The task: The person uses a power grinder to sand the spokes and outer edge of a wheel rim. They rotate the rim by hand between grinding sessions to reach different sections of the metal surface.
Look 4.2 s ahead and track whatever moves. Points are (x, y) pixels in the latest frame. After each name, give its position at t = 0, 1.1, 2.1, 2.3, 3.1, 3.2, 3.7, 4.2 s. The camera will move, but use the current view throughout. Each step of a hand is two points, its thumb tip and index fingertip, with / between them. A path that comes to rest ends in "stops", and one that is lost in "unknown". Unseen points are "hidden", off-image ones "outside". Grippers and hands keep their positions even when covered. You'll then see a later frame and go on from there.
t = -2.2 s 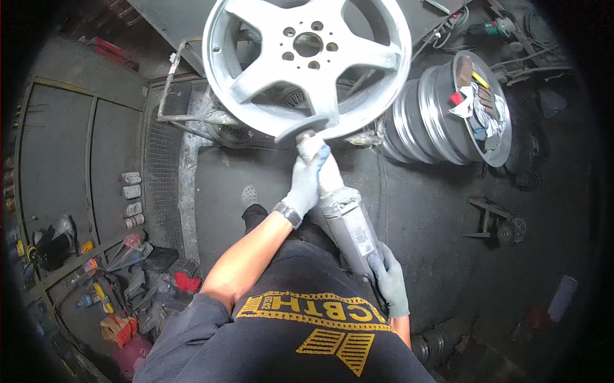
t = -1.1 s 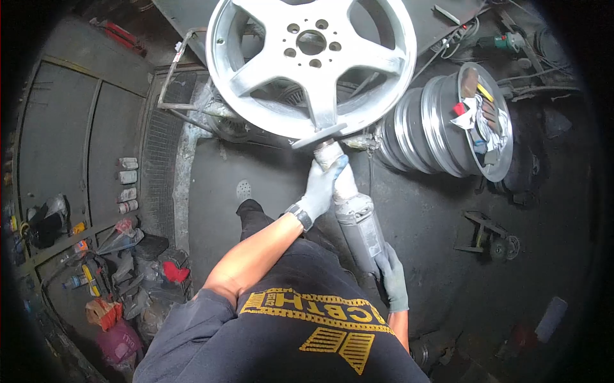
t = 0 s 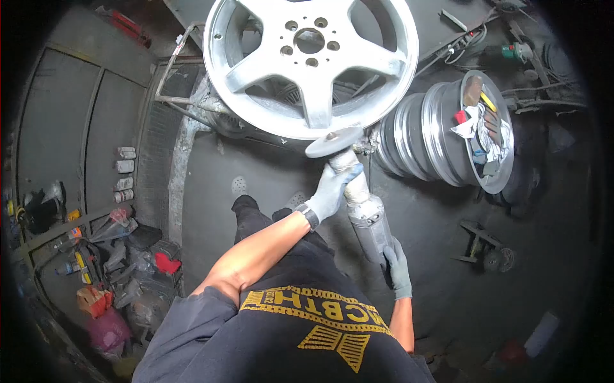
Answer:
grey power grinder with sanding disc: (364, 209) (314, 199) (314, 201) (304, 194) (320, 211) (306, 208) (272, 190) (324, 216)
left hand: (357, 165)/(350, 150) (289, 159)/(290, 153) (290, 166)/(290, 155) (277, 160)/(279, 153) (314, 165)/(308, 152) (296, 162)/(290, 148) (255, 140)/(253, 128) (333, 161)/(326, 155)
right hand: (385, 246)/(387, 234) (353, 227)/(360, 214) (348, 228)/(356, 214) (341, 222)/(350, 208) (345, 253)/(345, 244) (333, 248)/(335, 239) (310, 230)/(315, 221) (338, 266)/(330, 261)

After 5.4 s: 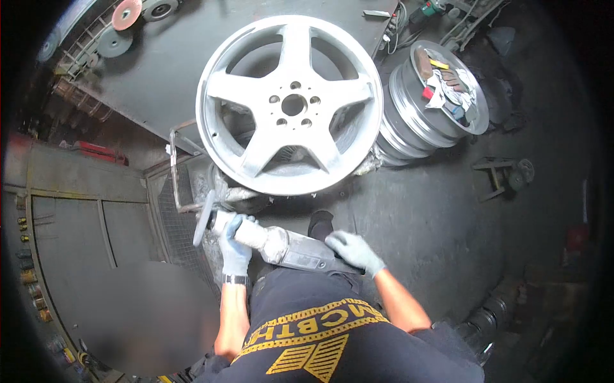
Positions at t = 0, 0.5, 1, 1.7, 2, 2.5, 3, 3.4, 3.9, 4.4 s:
grey power grinder with sanding disc: (275, 246) (288, 229) (278, 237) (283, 250) (324, 240) (386, 223) (354, 239) (312, 249) (367, 235) (353, 236)
left hand: (236, 217)/(238, 213) (235, 218)/(242, 214) (229, 224)/(230, 219) (250, 216)/(248, 216) (305, 203)/(301, 192) (367, 175)/(363, 174) (340, 188)/(341, 188) (300, 196)/(301, 195) (352, 183)/(352, 185) (329, 188)/(330, 192)
right hand: (328, 239)/(331, 236) (349, 58)/(359, 60) (367, 87)/(372, 91) (318, 276)/(327, 247) (357, 271)/(358, 254) (419, 273)/(414, 254) (380, 296)/(383, 278) (340, 306)/(343, 285) (394, 286)/(396, 267) (395, 278)/(390, 260)

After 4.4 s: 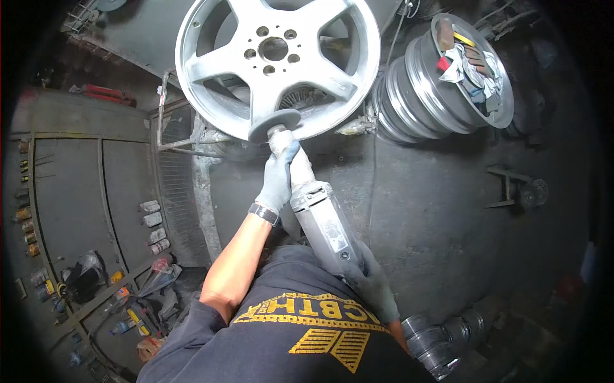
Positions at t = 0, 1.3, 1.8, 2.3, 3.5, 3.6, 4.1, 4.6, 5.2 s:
grey power grinder with sanding disc: (311, 199) (270, 206) (332, 208) (267, 198) (282, 198) (279, 195) (349, 201) (319, 204) (286, 192)
left hand: (296, 141)/(300, 146) (260, 148)/(264, 149) (321, 149)/(323, 150) (246, 145)/(251, 145) (254, 150)/(256, 145) (251, 149)/(253, 146) (329, 158)/(323, 148) (293, 164)/(289, 153) (255, 157)/(257, 151)
right hand: (346, 261)/(349, 238) (296, 265)/(305, 247) (353, 267)/(360, 251) (305, 251)/(318, 231) (324, 240)/(335, 224) (322, 236)/(332, 218) (379, 235)/(384, 222) (354, 233)/(363, 219) (325, 219)/(336, 203)

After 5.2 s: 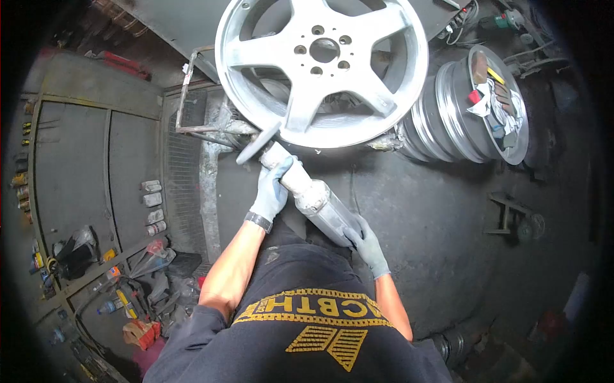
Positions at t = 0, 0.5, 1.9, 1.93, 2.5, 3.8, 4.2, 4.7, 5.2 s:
grey power grinder with sanding disc: (312, 197) (383, 214) (353, 215) (355, 215) (307, 209) (282, 210) (283, 207) (312, 216) (292, 215)
left hand: (288, 157)/(289, 151) (373, 179)/(374, 168) (346, 172)/(339, 157) (351, 172)/(344, 157) (300, 158)/(296, 147) (296, 149)/(302, 148) (289, 146)/(292, 142) (325, 157)/(326, 153) (317, 157)/(321, 154)
right hand: (345, 228)/(355, 213) (402, 246)/(408, 231) (375, 253)/(378, 243) (378, 254)/(379, 245) (335, 256)/(335, 249) (287, 275)/(288, 267) (301, 274)/(302, 263) (321, 280)/(319, 270) (285, 278)/(284, 270)

